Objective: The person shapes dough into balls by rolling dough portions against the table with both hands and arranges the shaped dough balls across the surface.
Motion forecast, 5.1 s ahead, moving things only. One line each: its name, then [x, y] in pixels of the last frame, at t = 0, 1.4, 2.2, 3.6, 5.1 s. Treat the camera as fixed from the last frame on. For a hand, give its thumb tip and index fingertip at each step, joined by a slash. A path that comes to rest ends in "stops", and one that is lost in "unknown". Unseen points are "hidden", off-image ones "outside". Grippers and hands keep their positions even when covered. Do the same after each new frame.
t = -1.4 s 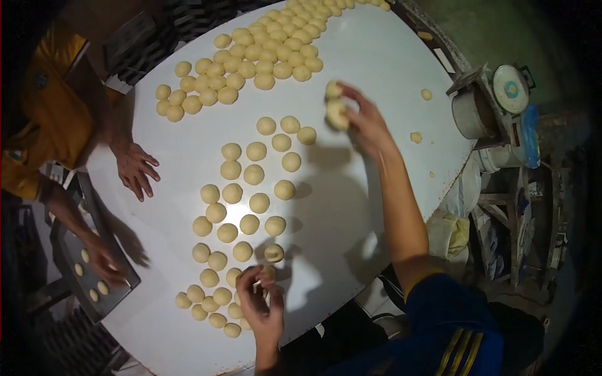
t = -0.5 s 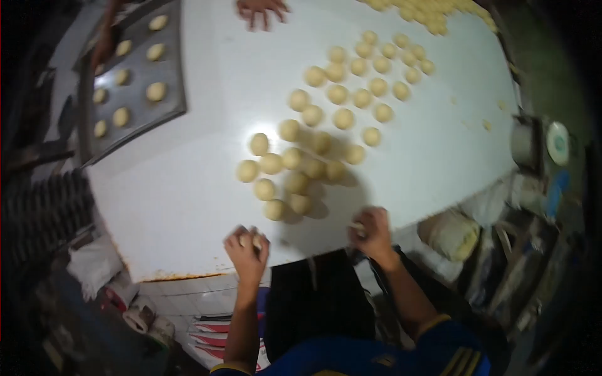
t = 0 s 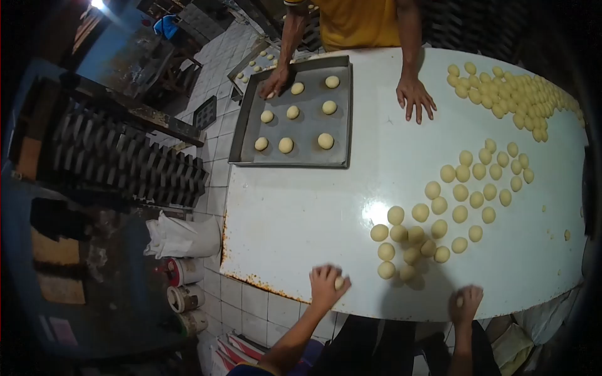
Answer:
pale dough ball: [337, 282] [337, 278] [352, 269] [355, 279] hidden
pale dough ball: [461, 300] [456, 298] [450, 278] [456, 290] [552, 207]
left hand: [346, 279]/[340, 274] [345, 274]/[340, 269] [359, 266]/[356, 261] [358, 284]/[361, 269] [553, 207]/[551, 193]
right hand: [451, 295]/[456, 294] [449, 291]/[453, 293] [443, 273]/[447, 277] [455, 293]/[458, 281] [550, 208]/[551, 199]

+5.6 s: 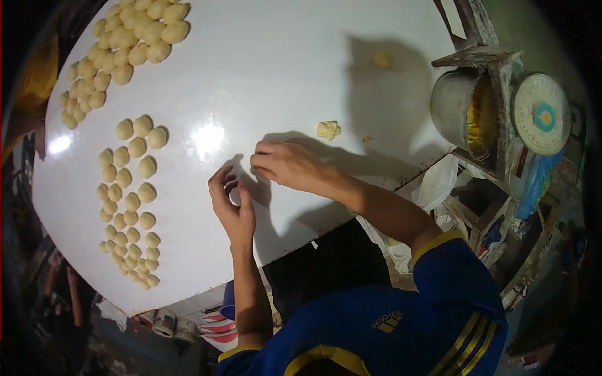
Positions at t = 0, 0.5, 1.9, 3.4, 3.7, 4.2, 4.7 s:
pale dough ball: hidden hidden [225, 207] [228, 225] [228, 217] [206, 217] [218, 211]
pale dough ball: hidden hidden [247, 179] [264, 174] [257, 181] [247, 146] [250, 174]
left hand: [241, 182]/[230, 166] [163, 105]/[143, 85] [231, 200]/[215, 197] [223, 217]/[214, 216] [225, 210]/[217, 211] [199, 212]/[191, 211] [215, 205]/[205, 203]
right hand: [268, 170]/[261, 164] [317, 74]/[328, 63] [231, 195]/[231, 190] [246, 185]/[247, 182] [234, 189]/[237, 186] [226, 160]/[230, 156] [231, 183]/[231, 182]

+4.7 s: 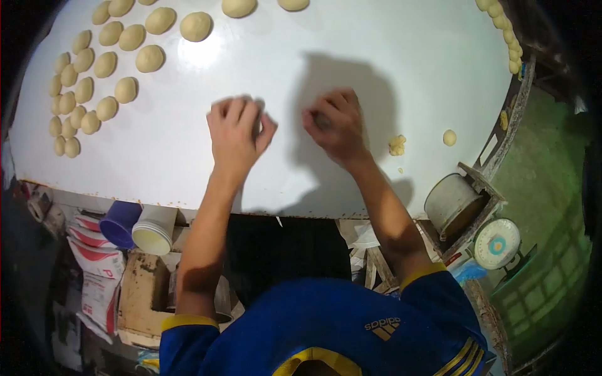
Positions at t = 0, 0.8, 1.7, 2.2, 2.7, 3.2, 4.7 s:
pale dough ball: [248, 123] [228, 112] [159, 86] stops
pale dough ball: [323, 120] [344, 107] [252, 76] [200, 66] stops
pale dough ball: hidden hidden outside outside outside [300, 117] [274, 131]
pale dough ball: hidden hidden outside [377, 3] [379, 88] [342, 133] [357, 127]
left hand: [265, 116]/[260, 104] [245, 121]/[241, 101] outside outside outside [304, 133]/[308, 108] [283, 123]/[279, 112]
right hand: [306, 112]/[312, 112] [330, 107]/[333, 92] outside [376, 9]/outside [377, 95]/[389, 80] [331, 131]/[338, 122] [340, 117]/[348, 116]

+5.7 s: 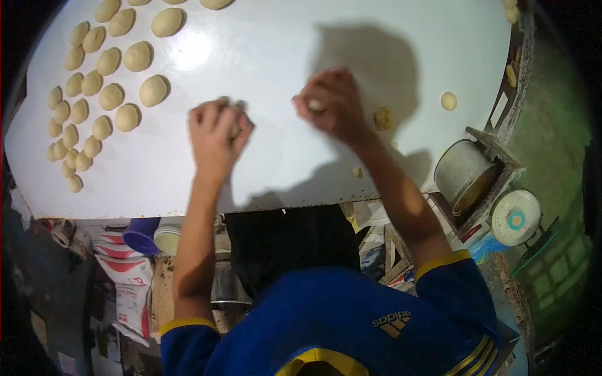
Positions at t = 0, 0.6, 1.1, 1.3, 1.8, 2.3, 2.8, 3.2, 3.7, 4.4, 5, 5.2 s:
pale dough ball: [230, 127] [237, 108] [212, 96] [183, 80] [179, 66] [175, 54] stops
pale dough ball: [316, 104] [298, 98] [308, 78] [279, 54] [217, 39] stops
pale dough ball: hidden hidden hidden hidden outside [300, 20] [233, 182] [222, 185] [203, 174] [215, 179] [247, 171] [227, 155]
pale dough ball: hidden hidden hidden hidden outside [349, 12] [283, 152] [285, 162] [286, 128] [297, 139] [274, 152] [284, 118]
left hand: [244, 116]/[239, 105] [254, 102]/[251, 89] [220, 106]/[212, 83] [190, 96]/[184, 60] unknown
right hand: [290, 100]/[301, 98] [276, 96]/[289, 95] [297, 89]/[290, 68] [273, 74]/[256, 45] unknown

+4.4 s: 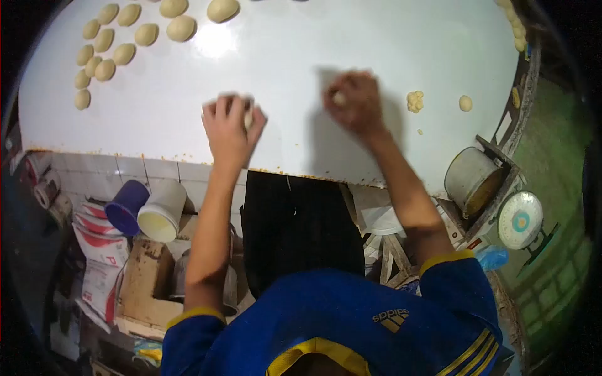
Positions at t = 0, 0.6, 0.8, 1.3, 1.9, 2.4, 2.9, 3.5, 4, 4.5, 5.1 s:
pale dough ball: [245, 119] [285, 115] [269, 93] [293, 117] [283, 84] [299, 91] [159, 71] [143, 61] stops
pale dough ball: [340, 98] [318, 101] [334, 73] [324, 98] [336, 69] [335, 73] [220, 44] [159, 44] stops
left hand: [254, 109]/[251, 102] [299, 109]/[294, 100] [282, 84]/[274, 77] [306, 111]/[303, 100] [290, 75]/[289, 67] [310, 91]/[306, 69] [163, 78]/[140, 64] [200, 136]/[175, 120] [291, 92]/[271, 61] outside outside
right hand: [324, 92]/[333, 93] [300, 96]/[309, 97] [316, 67]/[326, 69] [307, 91]/[314, 89] [320, 57]/[328, 60] [317, 69]/[320, 60] [209, 61]/[193, 33] [214, 107]/[203, 96] [416, 100]/[422, 90] [454, 7]/outside outside

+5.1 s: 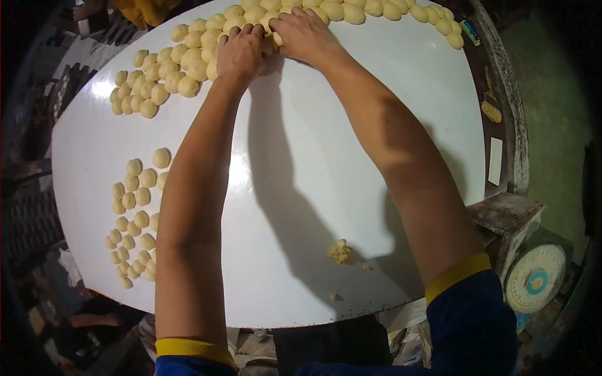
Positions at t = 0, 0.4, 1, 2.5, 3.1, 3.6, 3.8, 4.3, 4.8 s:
pale dough ball: [258, 43] [259, 216] [231, 299] [239, 303] [217, 289] [241, 301] [214, 289] [238, 297] [220, 293]
pale dough ball: [281, 36] [290, 205] [253, 285] [249, 294] [238, 272] [252, 291] [238, 268] [249, 284] [252, 262]
left hand: [260, 55]/[259, 35] [258, 224]/[247, 211] [247, 290]/[233, 281] [254, 290]/[244, 289] [226, 278]/[218, 276] [254, 290]/[245, 286] [220, 275]/[213, 274] [251, 285]/[243, 283] [226, 282]/[221, 280]
right hand: [281, 42]/[275, 27] [303, 209]/[298, 189] [264, 280]/[254, 271] [250, 284]/[252, 281] [243, 254]/[246, 254] [252, 278]/[256, 275] [241, 250]/[247, 248] [250, 275]/[256, 273] [261, 253]/[265, 250]

